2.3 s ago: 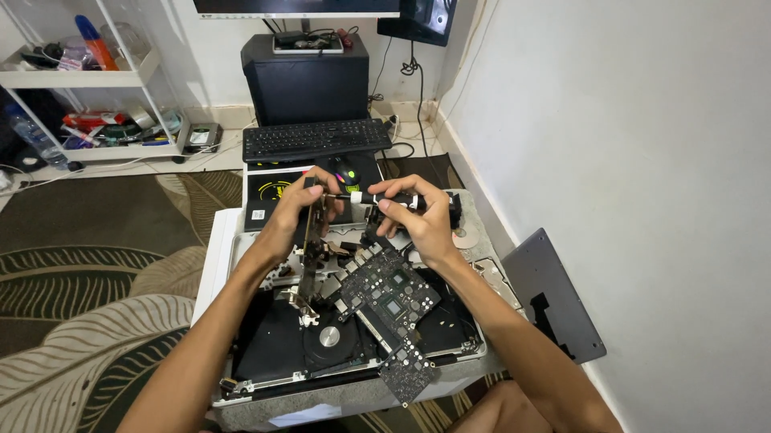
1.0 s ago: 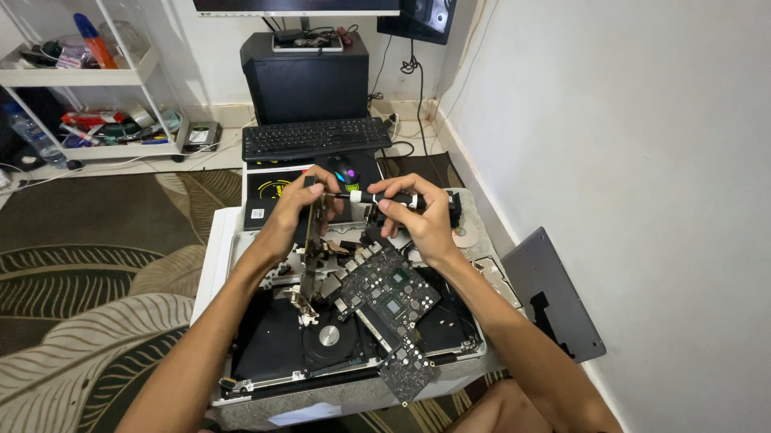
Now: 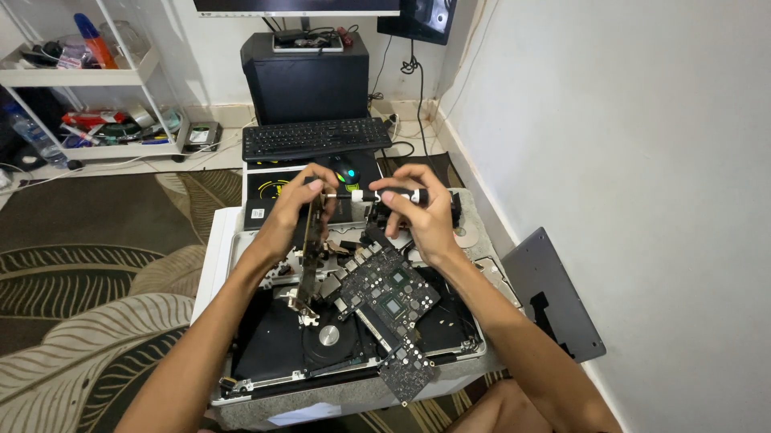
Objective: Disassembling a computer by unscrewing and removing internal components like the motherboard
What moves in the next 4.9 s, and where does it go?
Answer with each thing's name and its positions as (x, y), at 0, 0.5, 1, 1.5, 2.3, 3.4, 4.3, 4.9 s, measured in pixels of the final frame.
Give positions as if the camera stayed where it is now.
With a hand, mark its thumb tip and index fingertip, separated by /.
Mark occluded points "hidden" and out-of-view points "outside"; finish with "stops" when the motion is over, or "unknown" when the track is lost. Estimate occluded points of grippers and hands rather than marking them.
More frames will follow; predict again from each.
graphics card with black fan: (312, 243) (310, 233) (317, 203) (320, 194) (316, 186) (322, 224) (322, 225) (330, 227)
black and white screwdriver: (381, 196) (405, 213) (390, 211) (390, 209) (405, 222) (389, 200) (379, 214) (388, 201)
left hand: (320, 182)/(336, 183) (293, 158)/(307, 171) (266, 146)/(286, 169) (269, 143)/(290, 170) (315, 188)/(321, 154) (297, 150)/(341, 172) (318, 168)/(329, 186) (339, 170)/(346, 188)
right hand: (388, 193)/(398, 176) (397, 175)/(375, 168) (377, 222)/(355, 184) (351, 225)/(359, 184) (387, 179)/(386, 197) (435, 162)/(423, 161) (381, 194)/(398, 197) (403, 193)/(419, 188)

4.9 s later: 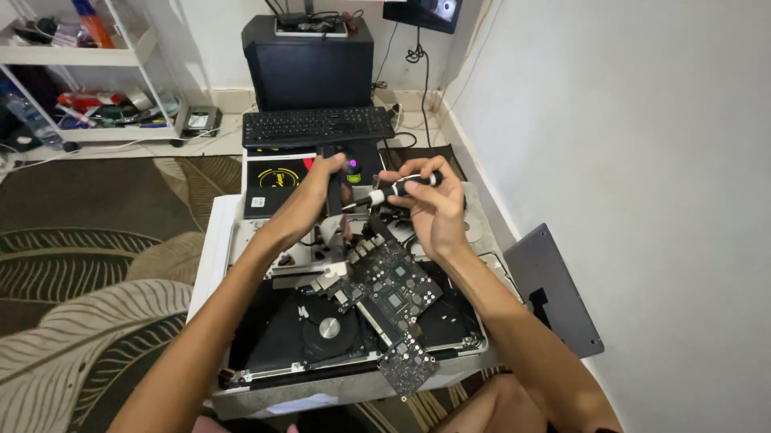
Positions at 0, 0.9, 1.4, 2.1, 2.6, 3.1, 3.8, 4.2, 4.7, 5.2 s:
graphics card with black fan: (335, 214) (356, 197) (343, 198) (350, 197) (349, 197) (349, 197) (349, 196) (347, 196) (348, 201) (337, 210)
black and white screwdriver: (395, 189) (413, 180) (405, 182) (411, 179) (411, 180) (408, 181) (402, 176) (400, 174) (397, 176) (389, 185)
left hand: (346, 156)/(352, 175) (346, 138)/(364, 157) (343, 140)/(359, 158) (351, 141)/(362, 161) (347, 141)/(360, 162) (350, 141)/(365, 162) (348, 140)/(365, 161) (351, 141)/(364, 166) (349, 145)/(359, 179) (347, 152)/(348, 176)
right hand: (411, 181)/(428, 177) (429, 171)/(447, 167) (413, 167)/(443, 153) (433, 171)/(445, 163) (427, 167)/(442, 160) (441, 163)/(444, 157) (429, 172)/(437, 151) (416, 169)/(429, 158) (409, 166)/(424, 162) (394, 180)/(413, 161)

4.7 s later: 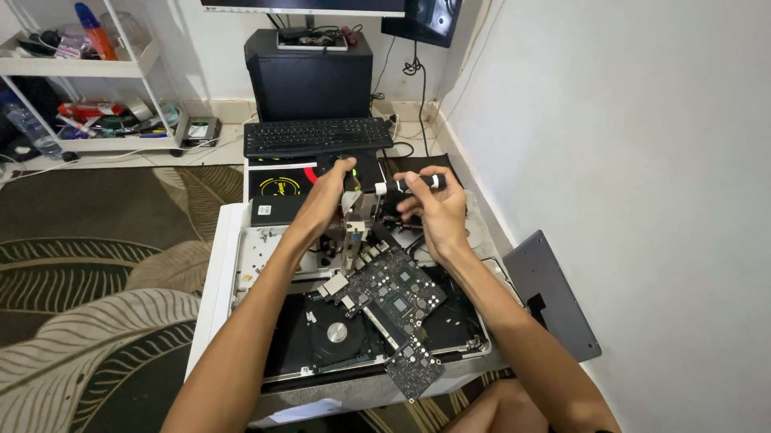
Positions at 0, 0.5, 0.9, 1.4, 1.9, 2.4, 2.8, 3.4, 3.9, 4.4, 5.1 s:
graphics card with black fan: (353, 209) (340, 218) (337, 219) (337, 220) (338, 219) (343, 219) (331, 221) stops
black and white screwdriver: (400, 185) (393, 194) (396, 200) (393, 202) (394, 201) (388, 211) (385, 209) stops
left hand: (355, 156)/(363, 189) (350, 163)/(351, 186) (335, 153)/(341, 185) (340, 161)/(340, 185) (341, 163)/(342, 186) (343, 161)/(346, 187) (304, 143)/(336, 187) (323, 150)/(334, 187) stops
right hand: (411, 176)/(425, 172) (397, 189)/(415, 171) (400, 191)/(415, 181) (397, 184)/(406, 183) (405, 194)/(421, 189) (394, 197)/(411, 182) (395, 192)/(419, 193) (386, 202)/(394, 193) (389, 198)/(395, 190) (383, 202)/(393, 192) (387, 214)/(392, 200)

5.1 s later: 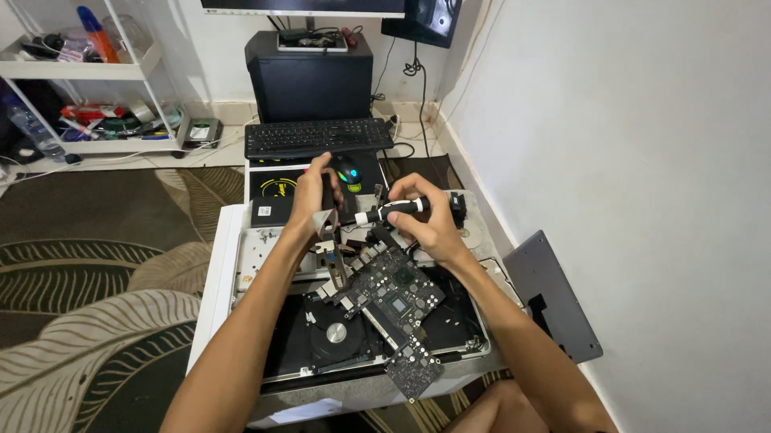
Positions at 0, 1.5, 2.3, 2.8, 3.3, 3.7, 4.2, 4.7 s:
graphics card with black fan: (330, 221) (337, 220) (339, 220) (340, 220) (339, 220) (346, 219) (335, 221) (335, 223)
black and white screwdriver: (382, 213) (387, 217) (389, 218) (385, 221) (384, 219) (382, 218) (398, 222) (393, 226)
left hand: (327, 153)/(335, 187) (336, 155)/(340, 186) (338, 157)/(341, 186) (339, 157)/(341, 186) (340, 158)/(343, 188) (345, 161)/(350, 193) (325, 147)/(339, 186) (333, 152)/(340, 186)
right hand: (388, 214)/(393, 200) (390, 225)/(409, 189) (395, 222)/(410, 189) (394, 221)/(403, 195) (389, 229)/(405, 186) (393, 222)/(399, 196) (414, 224)/(407, 215) (399, 227)/(400, 215)

